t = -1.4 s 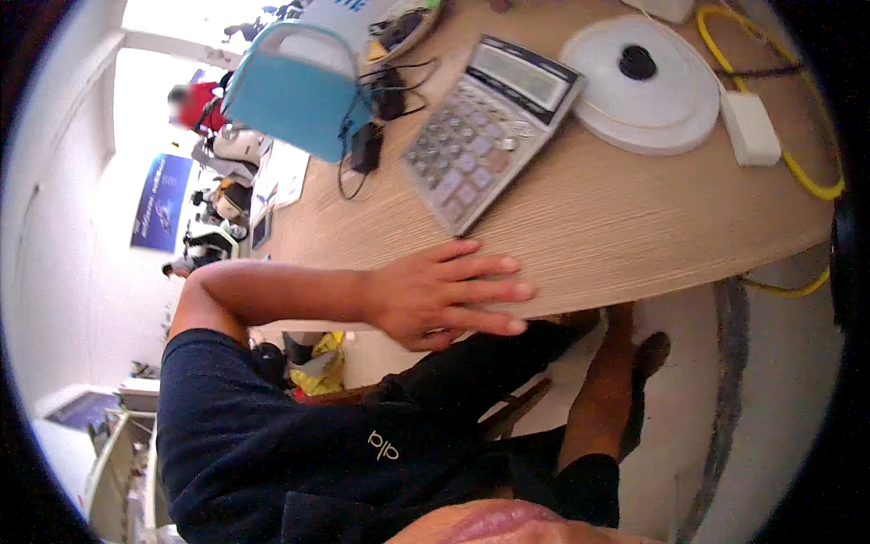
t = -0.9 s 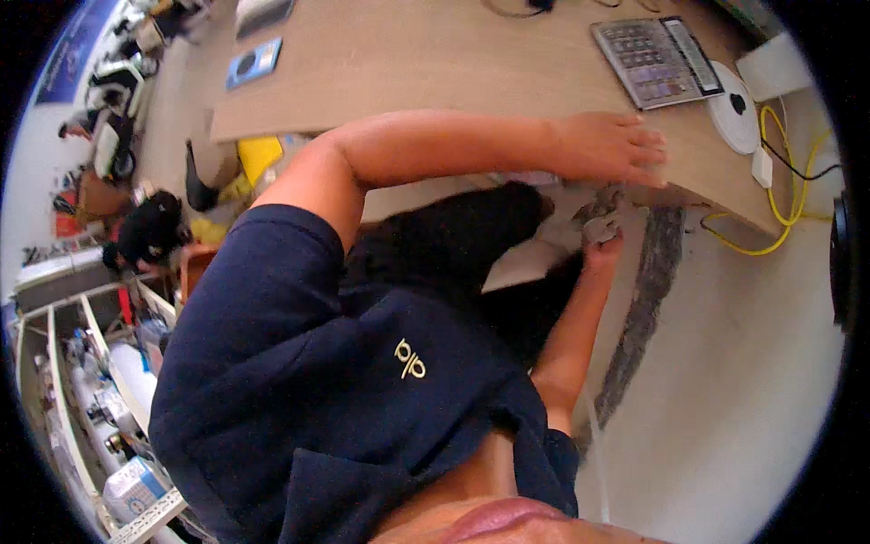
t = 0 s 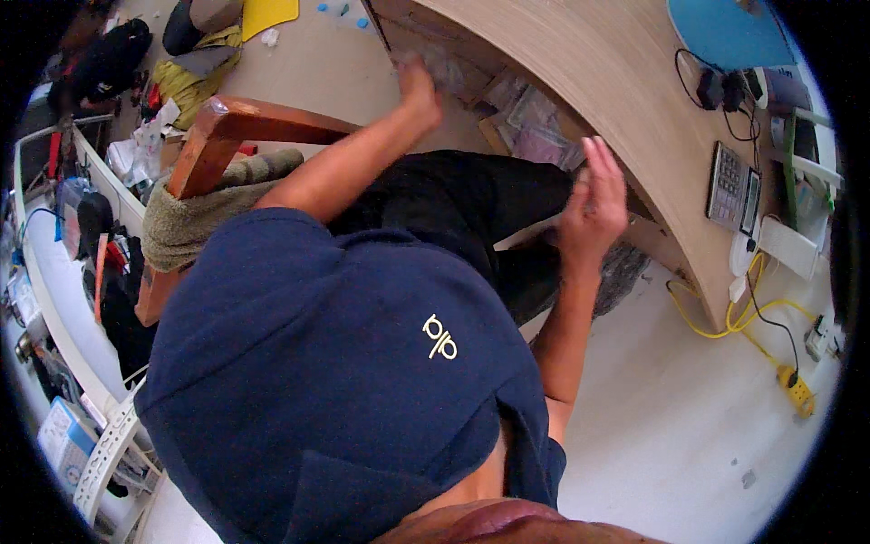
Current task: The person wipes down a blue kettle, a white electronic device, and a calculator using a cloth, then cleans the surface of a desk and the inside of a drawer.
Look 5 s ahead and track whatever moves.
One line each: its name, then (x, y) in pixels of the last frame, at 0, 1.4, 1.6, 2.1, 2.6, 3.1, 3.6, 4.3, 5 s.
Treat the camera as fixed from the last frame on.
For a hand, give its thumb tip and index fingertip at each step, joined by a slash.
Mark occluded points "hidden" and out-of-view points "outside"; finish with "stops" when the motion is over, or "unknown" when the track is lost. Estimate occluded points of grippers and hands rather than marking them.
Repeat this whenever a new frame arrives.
grey cleaning cloth: (435, 68) (408, 25) outside (599, 146) (688, 161) (667, 138) (665, 159) (465, 90) outside
wooden armchair: (224, 136) (224, 136) (224, 136) (224, 136) (235, 111) (218, 139) (190, 164) (184, 174) (184, 174)
left hand: (421, 55)/(434, 50) (394, 22)/(386, 15) outside (594, 139)/(605, 129) (399, 132)/(394, 125) (348, 147)/(335, 138) (300, 154)/(291, 150) (453, 80)/(493, 91) outside
right hand: (583, 170)/(587, 137) (631, 142)/(645, 114) (628, 137)/(641, 108) (582, 160)/(612, 116) (701, 160)/(715, 142) (673, 146)/(684, 124) (680, 155)/(696, 139) (465, 95)/(468, 61) (573, 47)/(584, 20)

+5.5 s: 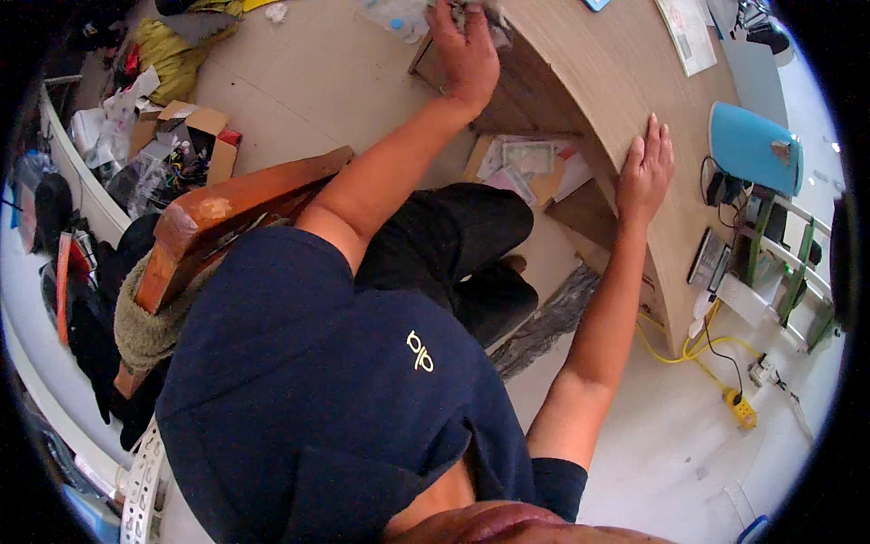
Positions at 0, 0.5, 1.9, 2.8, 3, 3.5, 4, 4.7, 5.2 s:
grey cleaning cloth: (478, 16) (482, 23) (529, 70) (531, 79) (569, 142) (556, 128) (485, 91) (472, 88) (454, 62)
left hand: (472, 11)/outside outside (509, 54)/(504, 39) (545, 94)/(541, 75) (569, 137)/(566, 123) (563, 146)/(547, 126) (514, 102)/(501, 87) (491, 94)/(483, 83) (449, 33)/(446, 34)

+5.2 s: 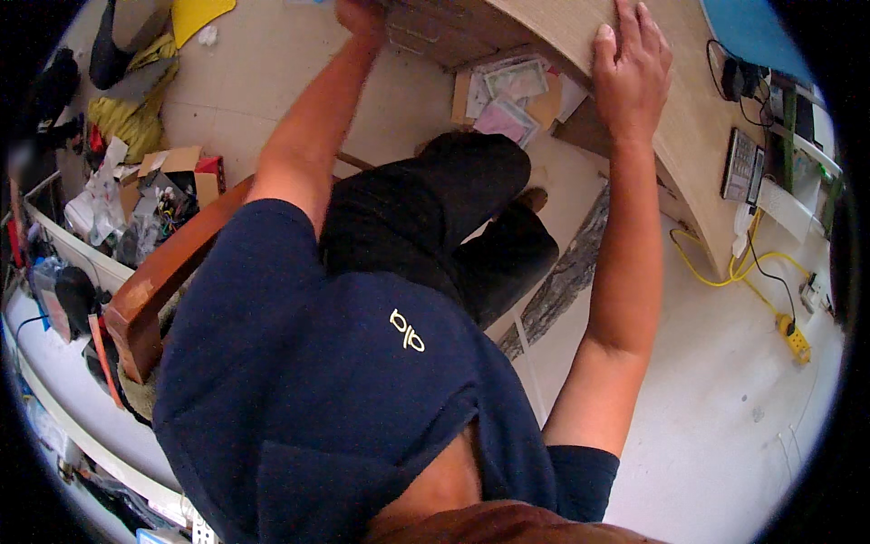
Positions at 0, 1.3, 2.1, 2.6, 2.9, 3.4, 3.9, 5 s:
grey cleaning cloth: (381, 11) (519, 55) (382, 12) (373, 3) (367, 10) (393, 42) (365, 36) (378, 47)
left hand: outside (514, 50)/(507, 39) (356, 24)/(368, 7) outside (354, 4)/(345, 6) (402, 40)/(400, 36) (363, 26)/(358, 23) (394, 40)/(387, 34)

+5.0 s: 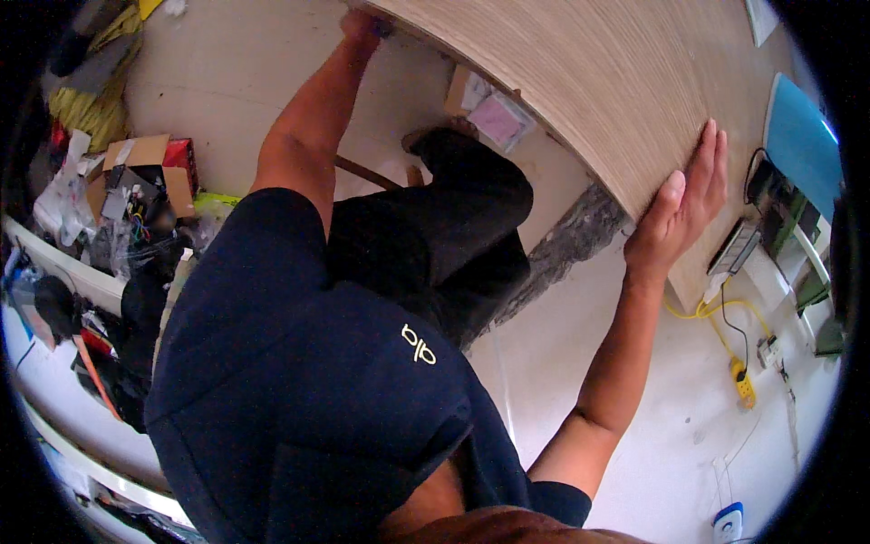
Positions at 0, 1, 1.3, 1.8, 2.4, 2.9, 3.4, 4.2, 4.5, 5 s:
grey cleaning cloth: (378, 23) hidden hidden hidden hidden hidden (486, 74) (512, 248) (534, 250) (576, 270)
left hand: (398, 17)/(391, 9) (369, 24)/(362, 15) (371, 51)/(365, 43) (373, 62)/(367, 54) (374, 67)/(369, 58) (452, 71)/(456, 58) (489, 75)/(501, 64) (537, 237)/(563, 257) (516, 219)/(535, 233) (493, 178)/(514, 179)
right hand: (675, 172)/(711, 122) (669, 174)/(705, 123) (654, 174)/(696, 120) (644, 173)/(681, 117) (642, 173)/(678, 118) (642, 165)/(689, 113) (666, 154)/(705, 116) (574, 264)/(555, 231) (587, 283)/(568, 256) (622, 343)/(627, 321)

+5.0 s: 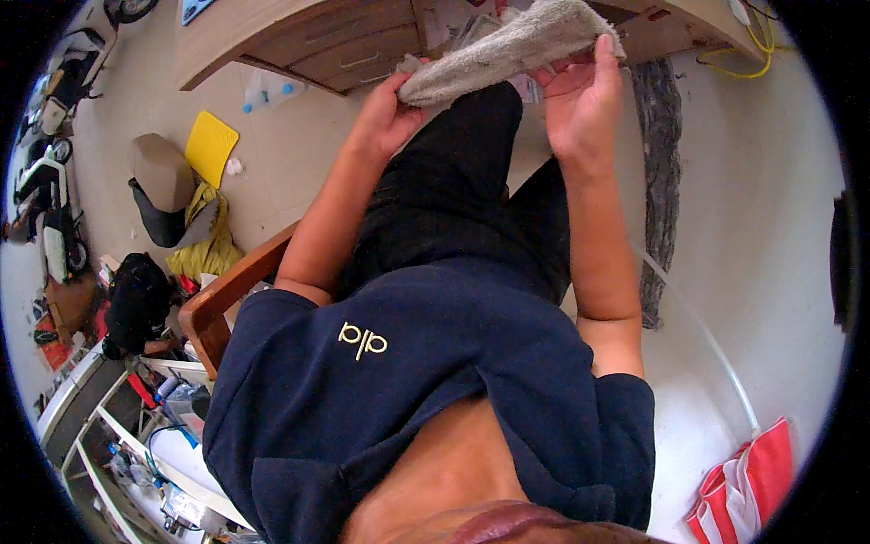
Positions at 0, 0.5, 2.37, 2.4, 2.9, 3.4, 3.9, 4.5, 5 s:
grey cleaning cloth: (510, 52) (511, 68) (526, 97) (528, 101) (527, 94) (516, 75) (530, 76) (543, 104) (478, 96)
left hand: (410, 71)/(434, 63) (436, 58)/(453, 27) (512, 99)/(511, 80) (512, 94)/(512, 75) (490, 50)/(504, 44) (485, 49)/(513, 45) (499, 50)/(523, 46) (484, 79)/(493, 93) (471, 85)/(477, 76)
right hand: (607, 41)/(571, 20) (607, 59)/(584, 45) (576, 77)/(535, 63) (577, 78)/(536, 63) (593, 77)/(560, 88) (550, 76)/(551, 78) (572, 84)/(582, 68) (588, 105)/(563, 89) (529, 105)/(521, 78)

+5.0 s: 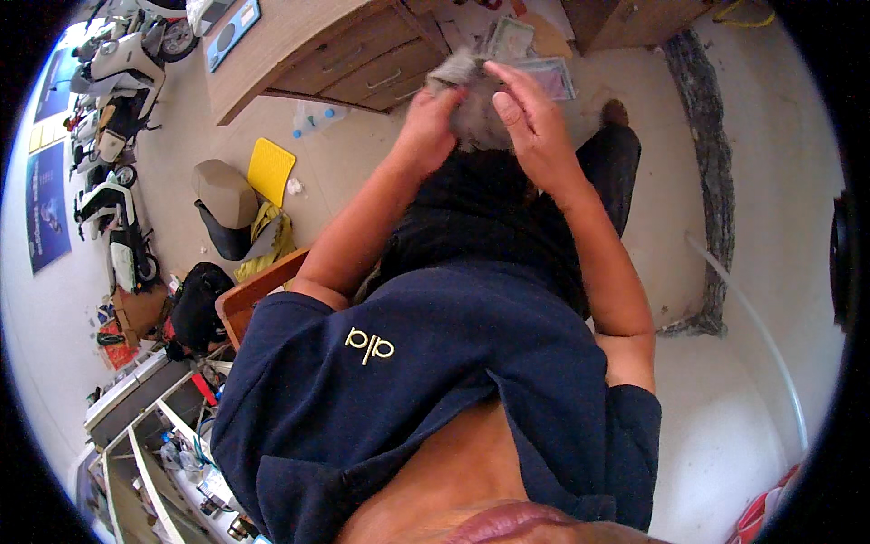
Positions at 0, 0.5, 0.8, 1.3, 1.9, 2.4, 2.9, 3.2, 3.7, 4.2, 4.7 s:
grey cleaning cloth: (473, 98) (392, 24) (367, 54) (288, 87) (244, 127) (364, 10) outside outside outside outside outside
left hand: (461, 88)/(470, 78) (382, 18)/(372, 18) (349, 54)/(346, 44) (245, 87)/(254, 64) (228, 127)/(232, 120) (404, 15)/outside (408, 1)/outside outside outside outside outside
right hand: (504, 96)/(498, 70) (594, 145)/(598, 132) (590, 150)/(597, 140) (594, 151)/(599, 141) (598, 152)/(603, 143) (594, 140)/(598, 126) (593, 162)/(599, 152) (588, 155)/(594, 148) (584, 152)/(590, 145) (592, 158)/(598, 147) (605, 151)/(632, 131)

